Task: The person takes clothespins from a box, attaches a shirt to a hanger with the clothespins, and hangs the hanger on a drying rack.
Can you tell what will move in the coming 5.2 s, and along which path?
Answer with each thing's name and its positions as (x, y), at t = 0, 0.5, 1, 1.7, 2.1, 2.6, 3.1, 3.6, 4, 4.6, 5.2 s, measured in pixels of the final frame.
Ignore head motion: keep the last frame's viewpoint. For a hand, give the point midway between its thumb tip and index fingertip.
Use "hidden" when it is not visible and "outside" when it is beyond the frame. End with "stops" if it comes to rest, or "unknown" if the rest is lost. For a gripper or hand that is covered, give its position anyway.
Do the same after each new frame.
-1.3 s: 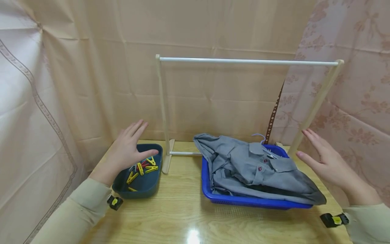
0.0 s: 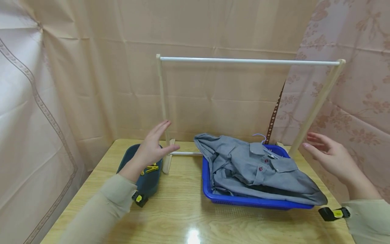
left hand: (176, 134) (183, 134) (187, 136) (193, 140) (196, 142) (199, 145) (200, 148) (203, 151) (204, 153) stops
right hand: (306, 139) (305, 143) (304, 148) (303, 155) (304, 161) (304, 166) (304, 171) (304, 174) (303, 177) stops

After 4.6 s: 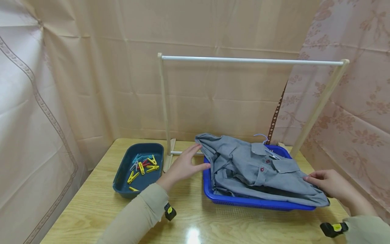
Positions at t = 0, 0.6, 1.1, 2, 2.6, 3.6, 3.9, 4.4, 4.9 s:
grey shirt on a blue hanger: (258, 172) (258, 172) (258, 171) (257, 169) (256, 167) (256, 159) (255, 157) (253, 156) (251, 155)
right hand: (305, 180) (305, 181) (306, 180) (306, 171) (304, 169) (307, 155) (306, 153) (305, 150) (302, 147)

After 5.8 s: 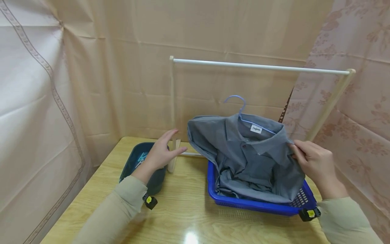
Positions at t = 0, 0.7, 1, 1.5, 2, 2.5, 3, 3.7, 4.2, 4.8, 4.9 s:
grey shirt on a blue hanger: (248, 157) (241, 154) (238, 153) stops
left hand: (183, 138) (171, 135) (167, 135) (161, 136) (154, 137) (153, 138) (154, 147) (150, 159) (148, 165) stops
right hand: (292, 145) (283, 138) (276, 136) (269, 137) (269, 140) stops

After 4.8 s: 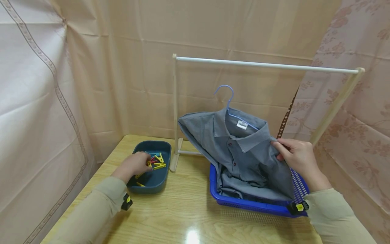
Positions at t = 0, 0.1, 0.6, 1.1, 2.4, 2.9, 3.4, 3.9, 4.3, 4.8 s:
yellow clothespin: (149, 164) (149, 164) (149, 164) (149, 163) (152, 158) (155, 160) (157, 161) (159, 161) (161, 160) (163, 161)
left hand: (152, 166) (153, 166) (152, 166) (152, 163) (152, 158) (154, 158) (155, 159) (159, 162) (164, 160) (164, 162)

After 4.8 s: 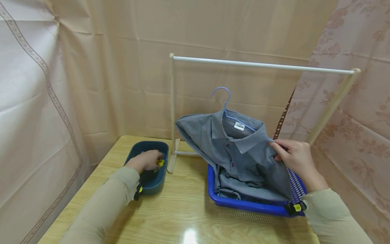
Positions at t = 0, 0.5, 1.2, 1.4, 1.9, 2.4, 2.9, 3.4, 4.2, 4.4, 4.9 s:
yellow clothespin: (160, 163) (159, 163) (158, 155) (157, 151) (156, 146) (158, 143) (162, 138) (163, 133) (167, 128) (169, 126) (173, 121)
left hand: (161, 163) (162, 164) (160, 158) (160, 154) (159, 147) (160, 142) (162, 138) (163, 133) (165, 129) (167, 127) (170, 122)

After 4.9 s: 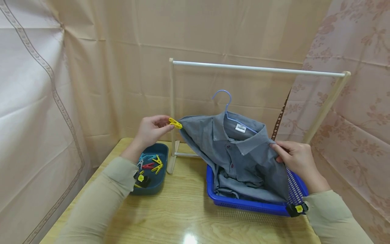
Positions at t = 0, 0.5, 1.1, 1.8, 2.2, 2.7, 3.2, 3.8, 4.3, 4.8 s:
yellow clothespin: (175, 123) (179, 121) (183, 119) (187, 119) (190, 119) (191, 120) (192, 121) stops
left hand: (173, 124) (177, 121) (180, 120) (184, 119) (188, 119) (189, 120) (189, 120) (189, 120) (192, 122) (193, 121)
right hand: (272, 145) (272, 145) (273, 145) (273, 145) (273, 145) (275, 144) (279, 141) (280, 139) (278, 143) (277, 143)

